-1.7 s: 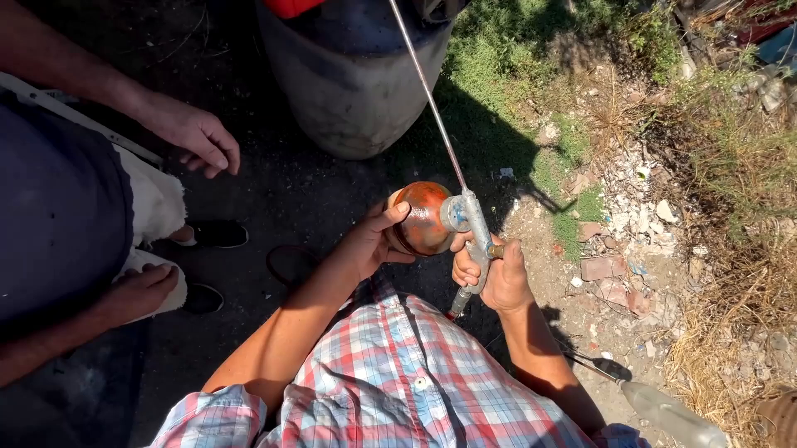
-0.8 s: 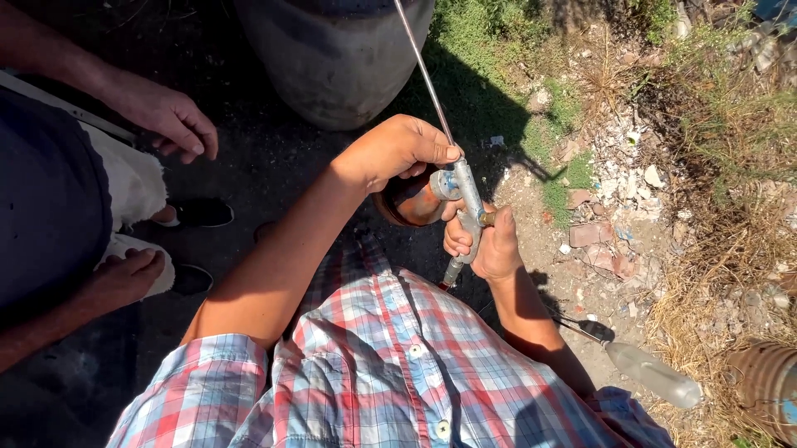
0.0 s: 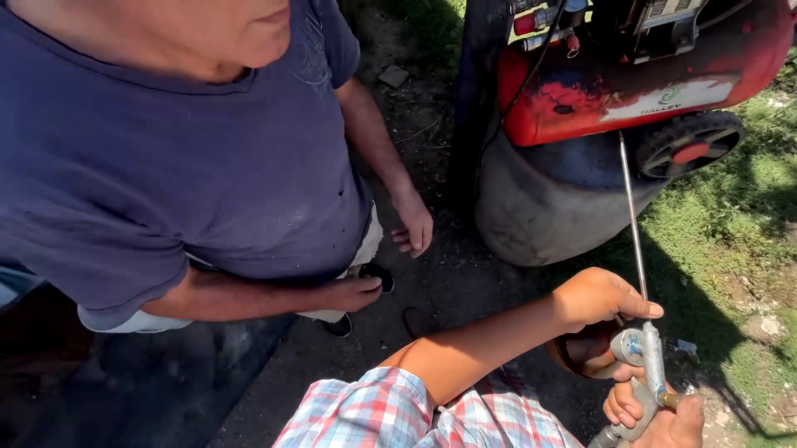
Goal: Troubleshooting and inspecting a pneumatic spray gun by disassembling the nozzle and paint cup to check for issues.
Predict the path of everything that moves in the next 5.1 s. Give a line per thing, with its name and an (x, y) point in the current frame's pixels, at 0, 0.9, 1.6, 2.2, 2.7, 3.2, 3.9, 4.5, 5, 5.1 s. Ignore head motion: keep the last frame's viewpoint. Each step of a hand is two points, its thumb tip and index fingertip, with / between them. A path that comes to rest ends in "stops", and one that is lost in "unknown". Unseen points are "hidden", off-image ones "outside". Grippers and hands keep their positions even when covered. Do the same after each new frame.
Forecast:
pneumatic spray gun with long nozzle and orange cup: (640, 348) (630, 348) (630, 352) (633, 354) (623, 357) (620, 356) (611, 355) (597, 348) (595, 337) (601, 330)
left hand: (660, 312)/(640, 317) (650, 323)/(622, 325) (651, 326)/(613, 327) (652, 334)/(624, 337) (639, 336)/(616, 339) (637, 333)/(617, 339) (632, 332)/(606, 338) (616, 317)/(587, 320) (588, 307)/(580, 315) (586, 287)/(573, 299)
right hand: (696, 389)/(623, 361) (681, 387)/(608, 369) (679, 394)/(611, 371) (682, 394)/(610, 375) (674, 398)/(596, 376) (670, 399)/(593, 376) (656, 398)/(584, 374) (639, 391)/(571, 364) (638, 382)/(569, 357) (642, 380)/(572, 354)

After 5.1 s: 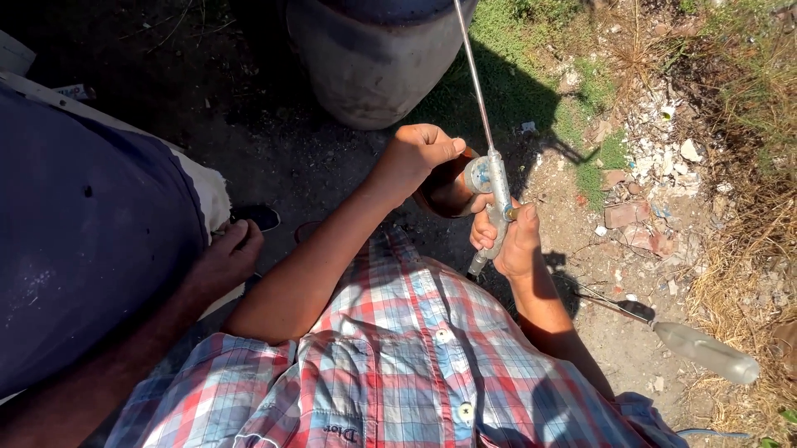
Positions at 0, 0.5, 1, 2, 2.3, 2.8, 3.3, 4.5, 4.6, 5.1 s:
left hand: (460, 139)/(453, 157) (441, 141)/(421, 142) (444, 147)/(428, 151) (442, 143)/(424, 150) (444, 145)/(429, 152) (442, 147)/(433, 156) (440, 145)/(435, 155) (436, 150)/(426, 158) (436, 153)/(429, 159) (472, 172)/(448, 143)

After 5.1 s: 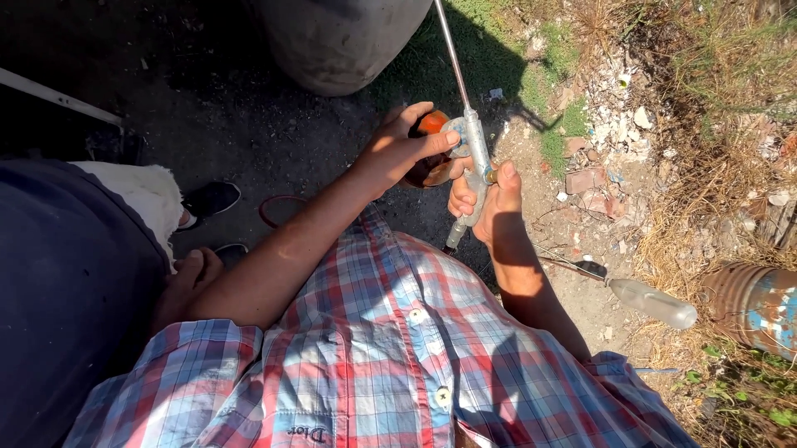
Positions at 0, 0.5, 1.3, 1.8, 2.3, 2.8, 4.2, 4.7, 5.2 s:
pneumatic spray gun with long nozzle and orange cup: (468, 138) (462, 141) (459, 137) (463, 135) (463, 126) (465, 130) (478, 130) (467, 124) (467, 122)
left hand: (459, 137)/(429, 107) (459, 142)/(441, 110) (455, 138)/(436, 108) (458, 136)/(437, 106) (460, 129)/(437, 100) (459, 133)/(438, 104) (469, 134)/(449, 104) (462, 126)/(439, 96) (462, 124)/(439, 97)
right hand: (511, 162)/(451, 172) (501, 165)/(447, 175) (495, 158)/(447, 171) (504, 154)/(449, 169) (510, 145)/(449, 161) (506, 148)/(450, 165) (526, 153)/(460, 162) (513, 144)/(450, 159) (513, 141)/(450, 158)

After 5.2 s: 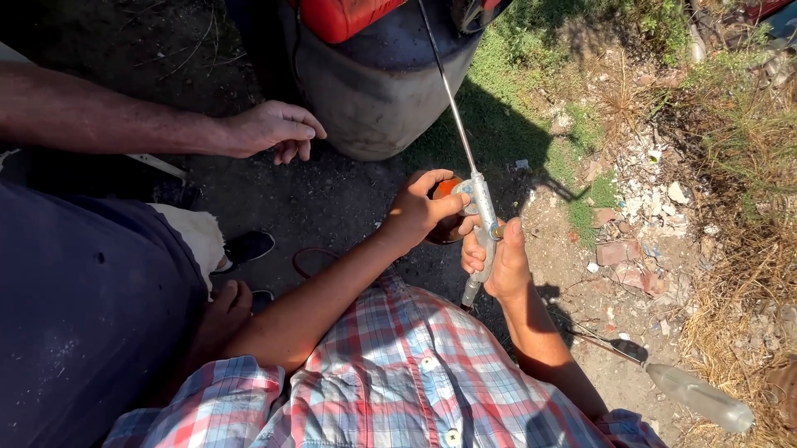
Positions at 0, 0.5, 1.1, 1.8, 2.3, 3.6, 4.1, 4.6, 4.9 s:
pneumatic spray gun with long nozzle and orange cup: (476, 198) (491, 189) (562, 135) (584, 113) (598, 95) (548, 134) (469, 158) (459, 147) (438, 145)
left hand: (469, 201)/(452, 174) (482, 190)/(466, 164) (570, 132)/(535, 112) (598, 105)/(551, 86) (605, 90)/(560, 72) (551, 131)/(519, 110) (447, 154)/(448, 126) (440, 145)/(446, 126) (419, 137)/(435, 122)
right hand: (519, 217)/(461, 229) (535, 211)/(473, 220) (606, 154)/(540, 177) (626, 134)/(560, 161) (657, 109)/(573, 143) (593, 155)/(528, 181) (527, 194)/(450, 206) (501, 181)/(437, 199) (473, 183)/(417, 199)

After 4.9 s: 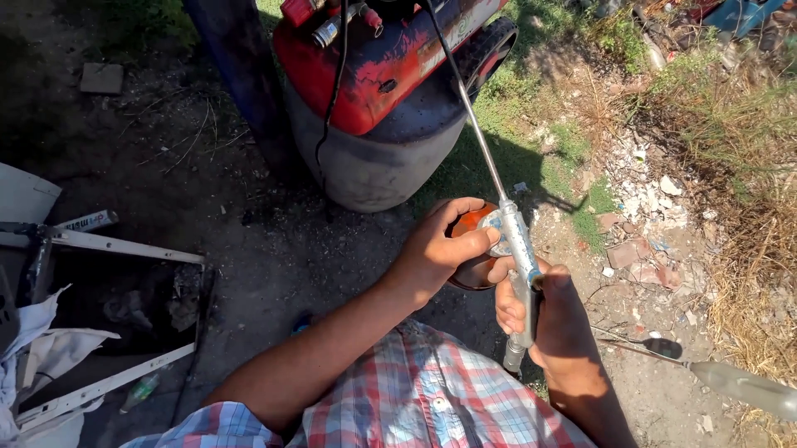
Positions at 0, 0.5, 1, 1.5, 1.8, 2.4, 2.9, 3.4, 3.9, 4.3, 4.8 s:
pneumatic spray gun with long nozzle and orange cup: (507, 233) (454, 233) (527, 210) (512, 207) (513, 198) (541, 182) (646, 120) (667, 102) (675, 96) (680, 95) (660, 103)
left hand: (491, 231)/(490, 206) (427, 227)/(445, 203) (466, 188)/(506, 167) (463, 188)/(491, 174) (464, 180)/(491, 168) (515, 174)/(520, 170) (633, 120)/(593, 101) (660, 103)/(603, 89) (670, 99)/(610, 84) (675, 101)/(617, 85) (651, 107)/(601, 94)
right hand: (562, 274)/(492, 282) (497, 292)/(438, 275) (591, 267)/(511, 286) (570, 258)/(491, 280) (577, 255)/(493, 270) (662, 249)/(533, 233) (773, 135)/(620, 178) (778, 107)/(640, 158) (788, 94)/(654, 148) outside/(657, 151) (751, 101)/(641, 158)

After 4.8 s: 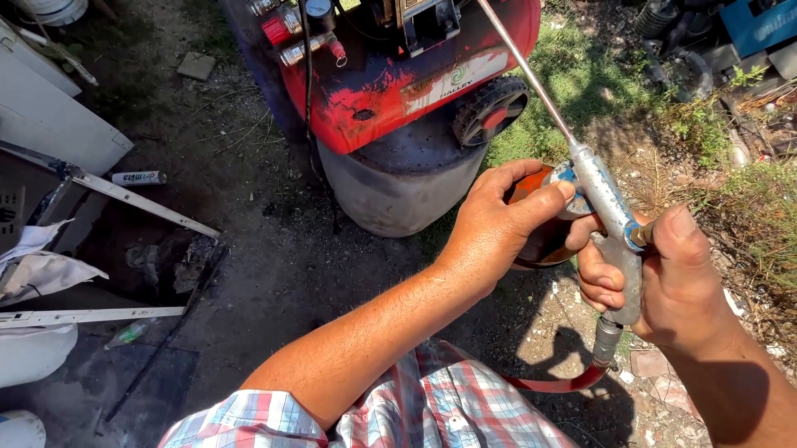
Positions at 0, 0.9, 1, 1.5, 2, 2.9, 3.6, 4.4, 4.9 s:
pneumatic spray gun with long nozzle and orange cup: (589, 188) (608, 170) (608, 170) (576, 199) (560, 220) (563, 239) (589, 227) (534, 255) (534, 258)
left hand: (561, 187)/(545, 166) (580, 169)/(560, 147) (579, 172)/(562, 149) (548, 198)/(533, 174) (531, 222)/(522, 199) (536, 242)/(524, 216) (565, 221)/(556, 214) (515, 256)/(504, 227) (512, 258)/(506, 234)
right hand: (678, 209)/(571, 243) (740, 206)/(585, 226) (742, 208)/(585, 234) (690, 231)/(561, 255) (662, 257)/(550, 272) (622, 261)/(549, 293) (682, 263)/(567, 277) (603, 295)/(528, 307) (607, 311)/(527, 308)

